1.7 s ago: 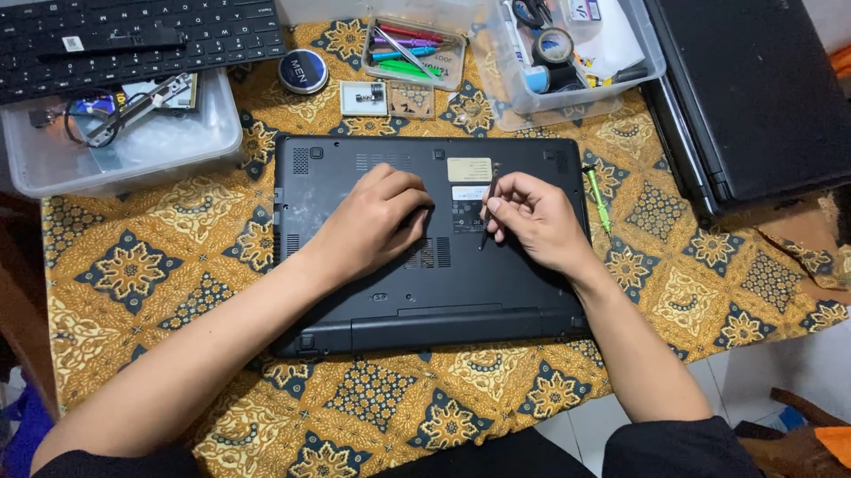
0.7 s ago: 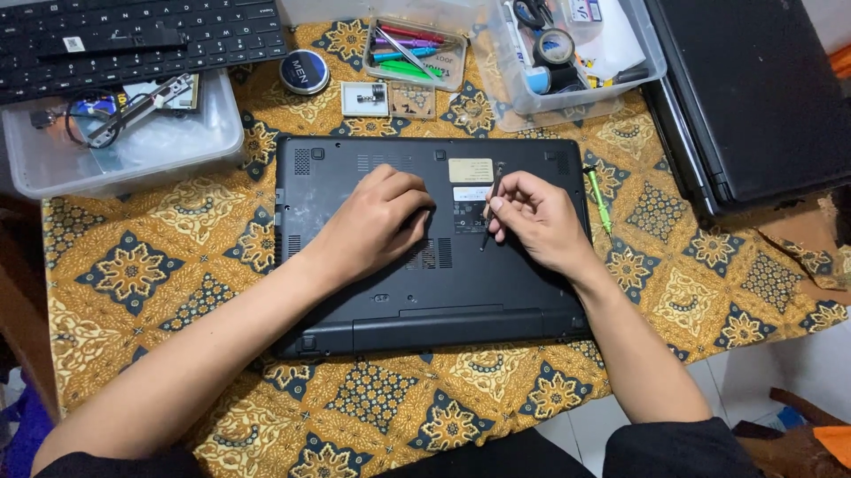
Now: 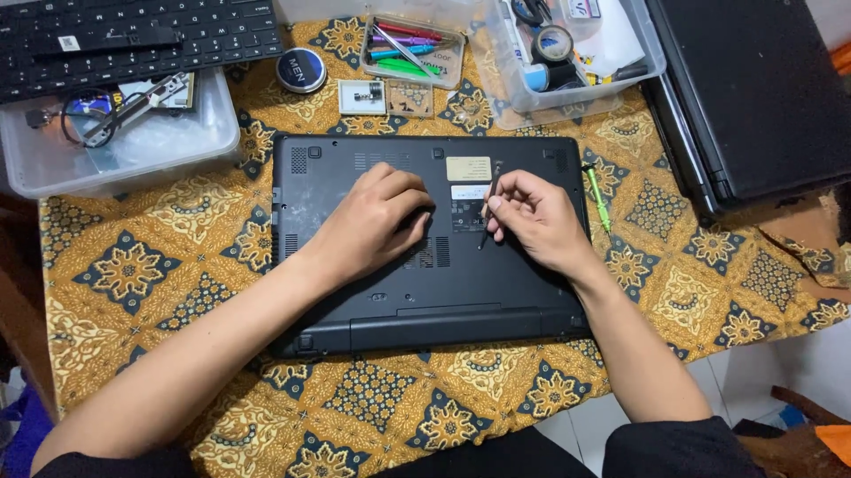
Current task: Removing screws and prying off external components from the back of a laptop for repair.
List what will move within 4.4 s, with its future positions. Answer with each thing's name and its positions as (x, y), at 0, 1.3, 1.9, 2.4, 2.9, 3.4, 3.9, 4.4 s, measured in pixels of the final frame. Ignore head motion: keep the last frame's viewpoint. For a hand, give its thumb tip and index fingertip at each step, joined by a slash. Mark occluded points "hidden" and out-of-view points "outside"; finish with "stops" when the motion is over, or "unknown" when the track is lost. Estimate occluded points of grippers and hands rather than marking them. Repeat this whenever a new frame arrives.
thin dark metal precision screwdriver: (489, 208) (494, 206) (495, 209) (547, 183) stops
left hand: (426, 214)/(432, 204) (428, 219)/(434, 206) (470, 253)/(477, 239) (483, 240)/(485, 239) (480, 242)/(480, 235) (487, 249)/(493, 240) (486, 237)/(477, 239) (483, 240)/(482, 240)
right hand: (490, 200)/(487, 203) (493, 197)/(488, 200) (497, 200)/(492, 201) (550, 173)/(543, 173) stops

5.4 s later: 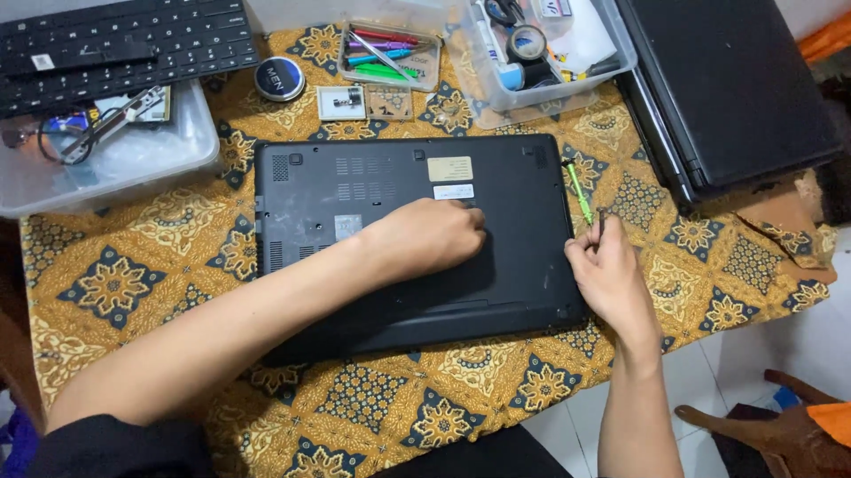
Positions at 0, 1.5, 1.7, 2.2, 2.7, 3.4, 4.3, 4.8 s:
thin dark metal precision screwdriver: (598, 231) (585, 218) (543, 230) (499, 256) stops
left hand: (461, 239)/(465, 243) (368, 276)/(373, 247) (346, 275)/(355, 251) (350, 280)/(369, 261) (413, 274)/(426, 254) (431, 263)/(448, 252) stops
right hand: (574, 248)/(591, 251) (583, 204)/(574, 210) (550, 222)/(558, 203) (497, 255)/(488, 246) (496, 255)/(487, 249) (498, 248)/(488, 246) stops

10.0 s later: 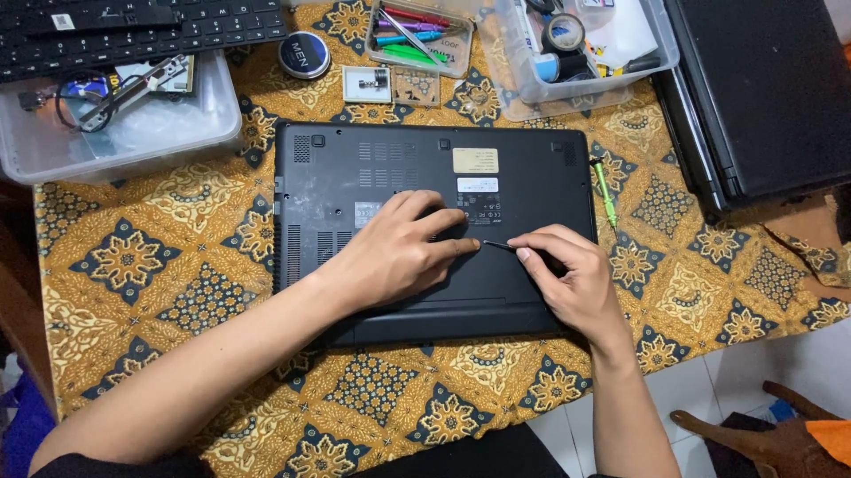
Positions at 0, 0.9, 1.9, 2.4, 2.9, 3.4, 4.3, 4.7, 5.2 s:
thin dark metal precision screwdriver: (523, 252) (526, 252) (510, 211) stops
tiny silver magnet: hidden hidden (457, 86) (500, 152) (484, 240) (484, 244) (486, 241) (487, 239) (504, 231)
left hand: (448, 258)/(469, 246) (455, 257)/(471, 244) (499, 236)/(491, 240) (487, 226)/(491, 222) (419, 212)/(417, 208) (420, 211)/(414, 208) (420, 212)/(417, 208) (415, 203)/(414, 196) (356, 85)/(360, 67)
right hand: (522, 247)/(511, 243) (526, 245)/(515, 241) (493, 84)/(488, 98) (502, 157)/(502, 151) (491, 238)/(480, 237) (490, 242)/(479, 244) (495, 243)/(489, 230) (497, 241)/(492, 228) (508, 238)/(505, 221)

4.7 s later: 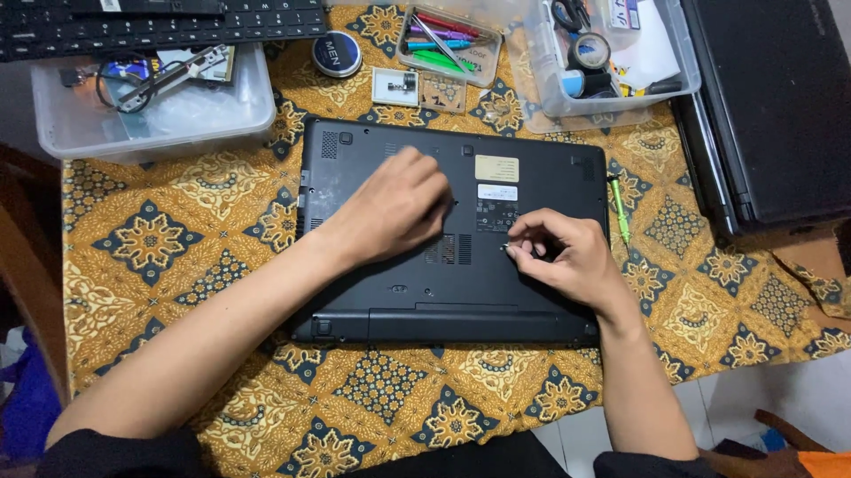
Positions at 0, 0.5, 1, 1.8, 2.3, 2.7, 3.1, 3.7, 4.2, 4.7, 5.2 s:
small cylindrical magnet stack: (407, 84) (407, 84) (404, 78) (497, 184) (518, 244) (522, 248) (539, 242) (542, 243) (515, 248) (508, 252) (507, 253)
tiny silver magnet: (505, 247) (523, 240) hidden hidden hidden hidden hidden hidden hidden hidden hidden
left hand: (436, 206)/(436, 199) (385, 87)/(390, 70) (393, 88)/(403, 76) (486, 193)/(494, 166) (501, 245)/(497, 210) (501, 242)/(503, 215) (402, 97)/(408, 80) (380, 76)/(387, 55) (380, 80)/(377, 54) (385, 82)/(382, 65) (387, 85)/(382, 68)
right hand: (516, 249)/(511, 236) (527, 247)/(525, 230) (537, 203)/(530, 184) (514, 188)/(501, 156) (508, 252)/(512, 234) (510, 257)/(516, 237) (531, 254)/(536, 233) (538, 250)/(534, 234) (512, 255)/(514, 238) stops

